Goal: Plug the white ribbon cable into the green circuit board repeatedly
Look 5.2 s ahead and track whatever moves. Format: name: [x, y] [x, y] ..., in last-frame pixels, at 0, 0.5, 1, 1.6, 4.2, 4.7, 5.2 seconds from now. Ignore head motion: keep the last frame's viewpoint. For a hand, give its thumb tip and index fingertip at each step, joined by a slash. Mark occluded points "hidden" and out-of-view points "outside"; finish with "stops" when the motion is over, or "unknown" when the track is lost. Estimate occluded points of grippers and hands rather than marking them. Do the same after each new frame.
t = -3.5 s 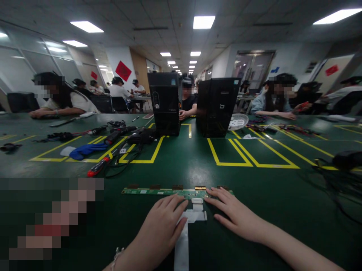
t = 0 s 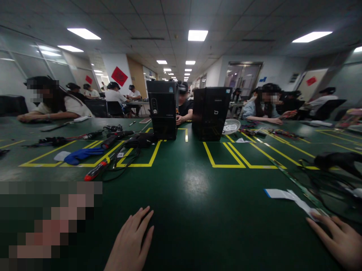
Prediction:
long green circuit board: hidden hidden [300, 185] [300, 185] hidden hidden [244, 193]
white ribbon cable: hidden hidden [288, 197] [287, 210] [170, 234] stops

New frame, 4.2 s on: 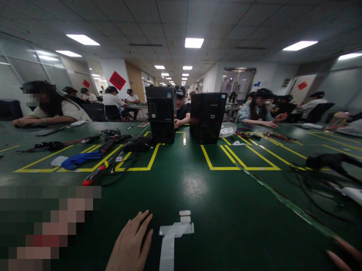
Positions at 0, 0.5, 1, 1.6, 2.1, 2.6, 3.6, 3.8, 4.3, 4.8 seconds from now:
long green circuit board: hidden hidden [241, 195] [179, 196] [174, 196] stops
white ribbon cable: [169, 237] [169, 237] [169, 237] [169, 237] [169, 237] [188, 227] [195, 213] stops
left hand: [150, 231]/[152, 215] [150, 231]/[151, 215] [150, 230]/[151, 215] [150, 230]/[152, 214] [151, 230]/[154, 215] [187, 237]/[194, 223] [202, 246]/[202, 218] [203, 249]/[202, 219] stops

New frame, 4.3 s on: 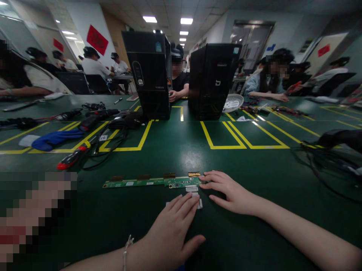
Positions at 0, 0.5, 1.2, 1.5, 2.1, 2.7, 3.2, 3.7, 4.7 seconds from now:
white ribbon cable: [194, 196] [194, 196] [194, 196] [194, 196] [194, 195] [195, 195] [177, 253] [177, 231] [176, 221]
left hand: [204, 240]/[202, 202] [204, 238]/[201, 202] [202, 236]/[201, 201] [203, 236]/[202, 202] [201, 234]/[201, 201] [201, 232]/[201, 200] [196, 226]/[202, 201] [184, 199]/[190, 183] [127, 226]/[128, 208]
right hand: [211, 198]/[200, 188] [211, 198]/[200, 189] [211, 198]/[200, 188] [211, 198]/[200, 188] [210, 200]/[198, 186] [209, 200]/[197, 186] [209, 200]/[197, 186] [209, 199]/[197, 186] [200, 214]/[188, 197]

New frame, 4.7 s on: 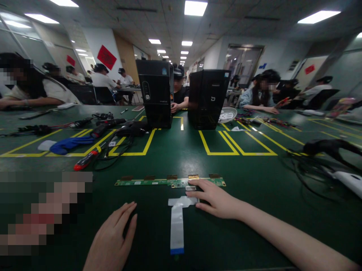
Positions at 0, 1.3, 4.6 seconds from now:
long green circuit board: [171, 182] hidden [277, 169]

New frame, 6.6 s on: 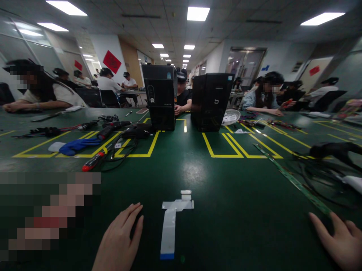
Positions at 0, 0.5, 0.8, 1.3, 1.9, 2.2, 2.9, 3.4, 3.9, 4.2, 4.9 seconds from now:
long green circuit board: [290, 176] [223, 177] [202, 177] [180, 177] [172, 178] stops
white ribbon cable: [171, 213] [171, 213] [171, 213] [171, 213] [177, 207] [191, 199] [196, 198] stops
left hand: [142, 218]/[142, 206] [142, 218]/[141, 206] [142, 218]/[141, 206] [143, 218]/[143, 206] [172, 222]/[179, 206] [197, 217]/[196, 200] [199, 217]/[200, 197] [200, 214]/[198, 193] stops

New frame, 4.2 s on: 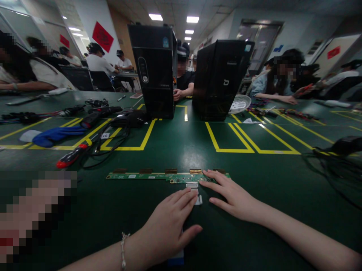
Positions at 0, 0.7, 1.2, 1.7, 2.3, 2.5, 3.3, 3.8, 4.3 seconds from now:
white ribbon cable: [197, 198] [197, 198] [177, 247] [176, 240] [176, 244] [175, 240] [175, 250] [176, 211] [176, 211]
left hand: [202, 229]/[199, 196] [202, 229]/[198, 195] [198, 227]/[199, 194] [194, 223]/[200, 197] [195, 222]/[199, 195] [192, 218]/[200, 196] [202, 232]/[200, 193] [179, 199]/[185, 181] [117, 233]/[120, 209]

